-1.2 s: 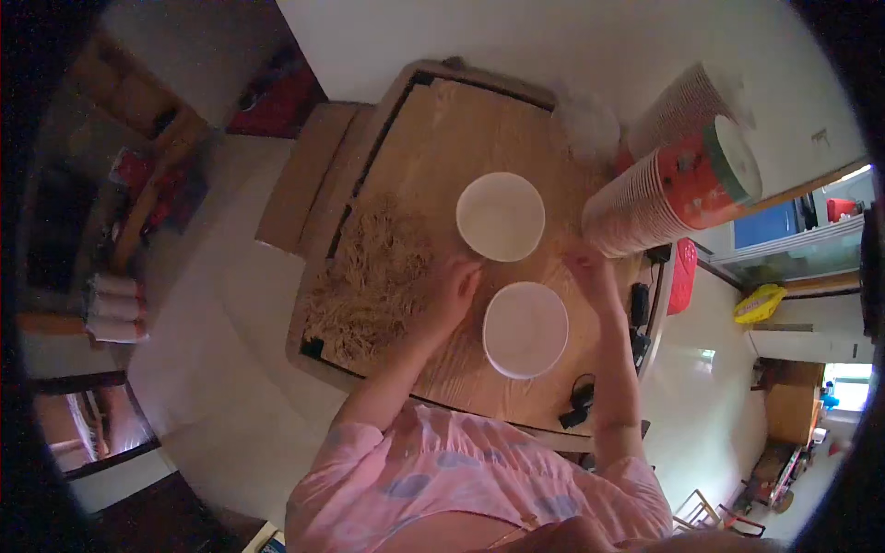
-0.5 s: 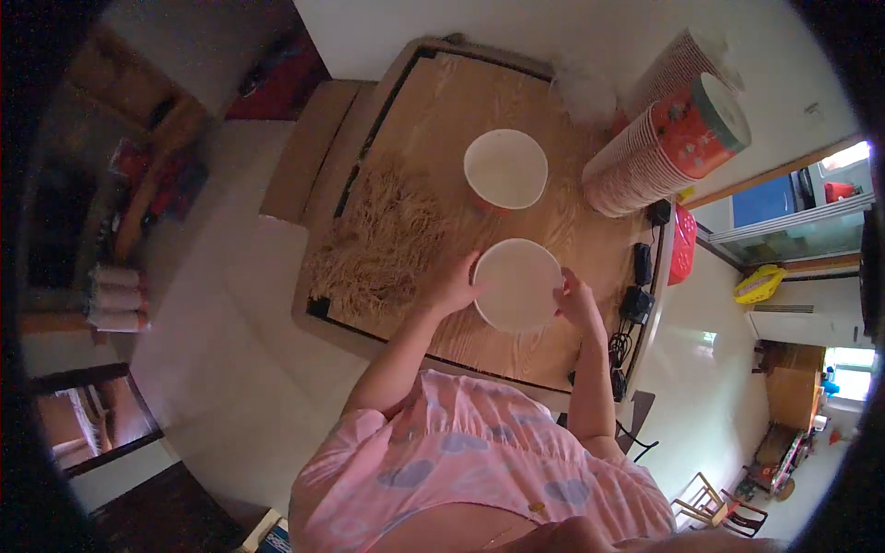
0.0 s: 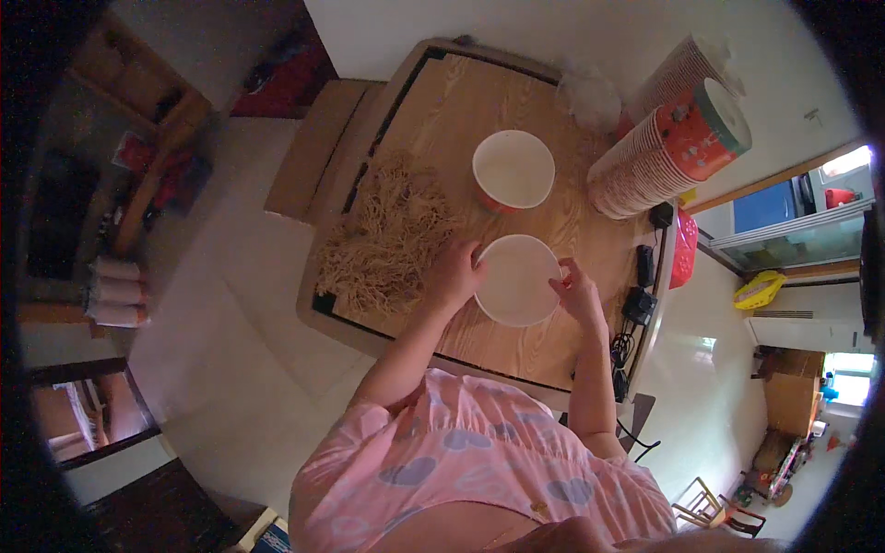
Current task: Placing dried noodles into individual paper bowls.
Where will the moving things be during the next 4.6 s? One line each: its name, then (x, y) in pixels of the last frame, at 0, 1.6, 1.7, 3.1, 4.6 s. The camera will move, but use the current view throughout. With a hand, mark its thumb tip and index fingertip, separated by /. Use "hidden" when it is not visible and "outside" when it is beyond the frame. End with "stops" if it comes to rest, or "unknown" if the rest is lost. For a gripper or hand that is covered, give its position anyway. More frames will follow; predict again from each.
orange paper bowl with white interior: (519, 281) (537, 279) stops
beige string: hidden (436, 248) (450, 259) (405, 236) (514, 338)
left hand: (478, 258)/(477, 243) (411, 228)/(409, 225) (430, 247)/(427, 243) (385, 239)/(386, 232) (508, 339)/(504, 341)
right hand: (553, 281)/(560, 267) (483, 272)/(474, 269) (472, 272)/(461, 271) (429, 234)/(424, 226) (527, 349)/(528, 344)

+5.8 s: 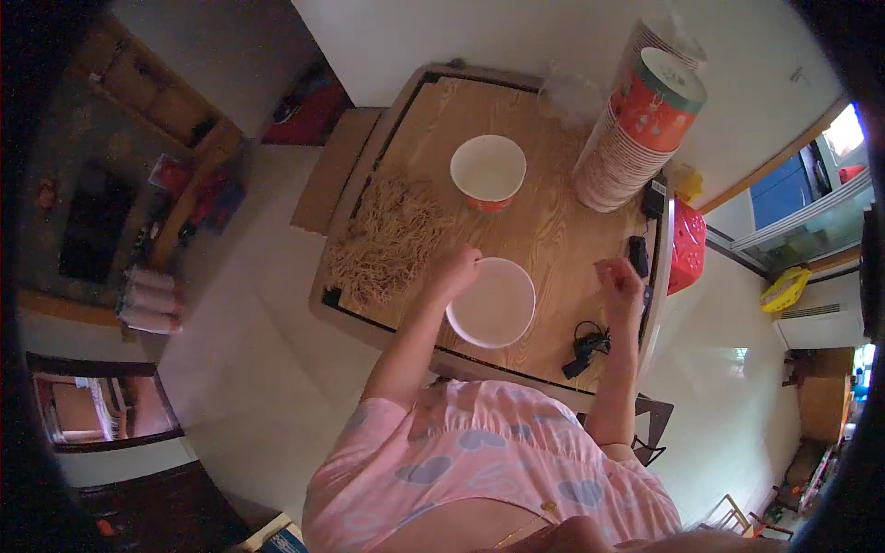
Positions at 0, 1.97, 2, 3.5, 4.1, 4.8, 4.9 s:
orange paper bowl with white interior: (491, 301) (517, 304) (516, 304) (518, 310) stops
left hand: (479, 263)/(476, 261) (481, 284)/(476, 276) (479, 284)/(474, 276) (479, 299)/(482, 295) (478, 288)/(473, 296) (473, 274)/(477, 269) (477, 276)/(483, 270)
right hand: (601, 270)/(600, 268) (496, 283)/(496, 281) (495, 285)/(494, 284) (486, 299)/(484, 304) (486, 296)/(486, 301) (494, 288)/(492, 292) (495, 287)/(494, 290)

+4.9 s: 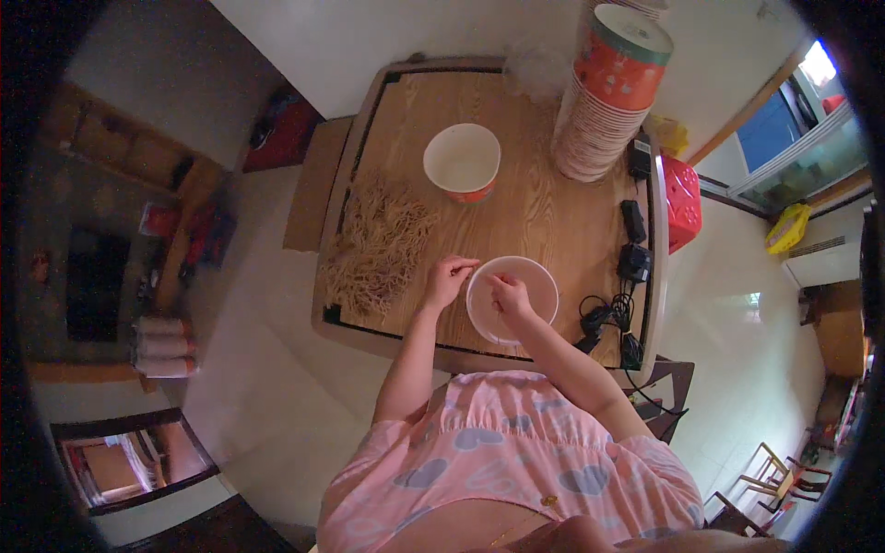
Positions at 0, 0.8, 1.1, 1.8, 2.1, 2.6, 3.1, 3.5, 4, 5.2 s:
orange paper bowl with white interior: (513, 300) (516, 298) (526, 291) (539, 287) (534, 291) (537, 317) stops
beige string: (483, 270) (482, 273) (484, 276) (485, 284) (486, 287) (484, 271) (502, 273) (498, 277) stops
left hand: (467, 269)/(473, 262) (471, 276)/(479, 268) (477, 282)/(480, 276) (484, 287)/(490, 288) (480, 283)/(484, 281) (471, 256)/(471, 257) (504, 283)/(505, 273) (503, 282)/(505, 279) (500, 283)/(498, 285) (499, 282)/(499, 284)
right hand: (488, 276)/(487, 280) (485, 271)/(484, 276) (489, 275)/(489, 280) (466, 353)/(458, 345) (482, 291)/(483, 281) (501, 284)/(505, 280) (505, 274)/(505, 273) (500, 274)/(502, 274) (488, 259)/(505, 261) (492, 266)/(502, 264)

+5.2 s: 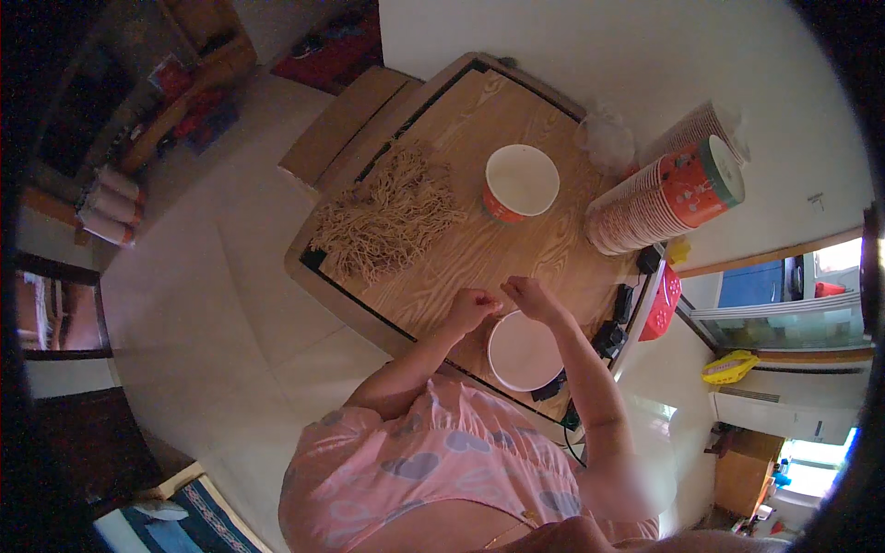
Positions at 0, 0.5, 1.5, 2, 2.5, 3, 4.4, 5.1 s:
beige string: (501, 294) (500, 308) (499, 312) (493, 312) (448, 303) stops
left hand: (500, 305)/(498, 307) (491, 320)/(484, 320) (501, 320)/(498, 315) (491, 305)/(495, 307) stops
right hand: (503, 289)/(510, 291) (509, 295)/(512, 295) (508, 307)/(508, 307) (506, 309)/(507, 307) (510, 313)/(507, 305) (501, 306)/(502, 303) (496, 311)/(499, 309) (503, 307)/(504, 306)

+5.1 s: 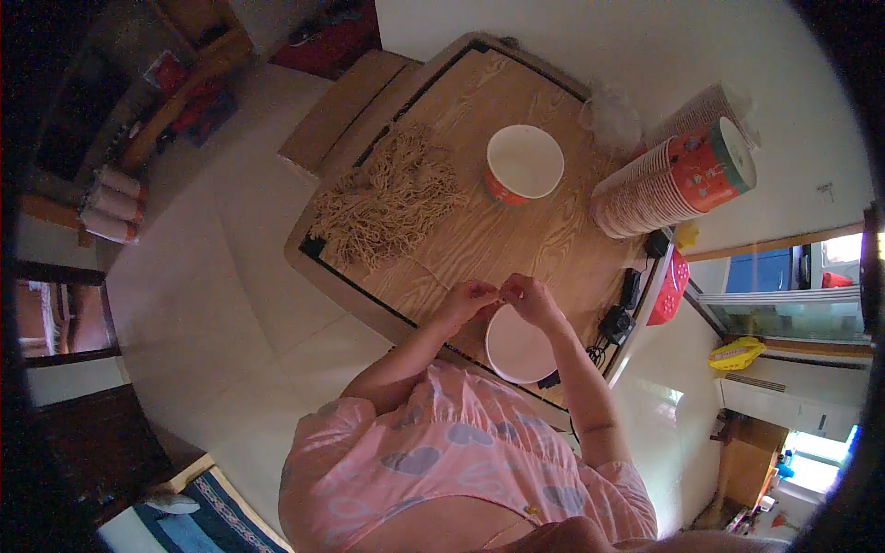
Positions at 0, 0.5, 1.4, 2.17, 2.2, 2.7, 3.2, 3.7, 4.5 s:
right hand: (505, 293)/(507, 292) (505, 284)/(502, 272) (507, 290)/(507, 290) (512, 284)/(509, 280) (510, 286)/(507, 283) stops

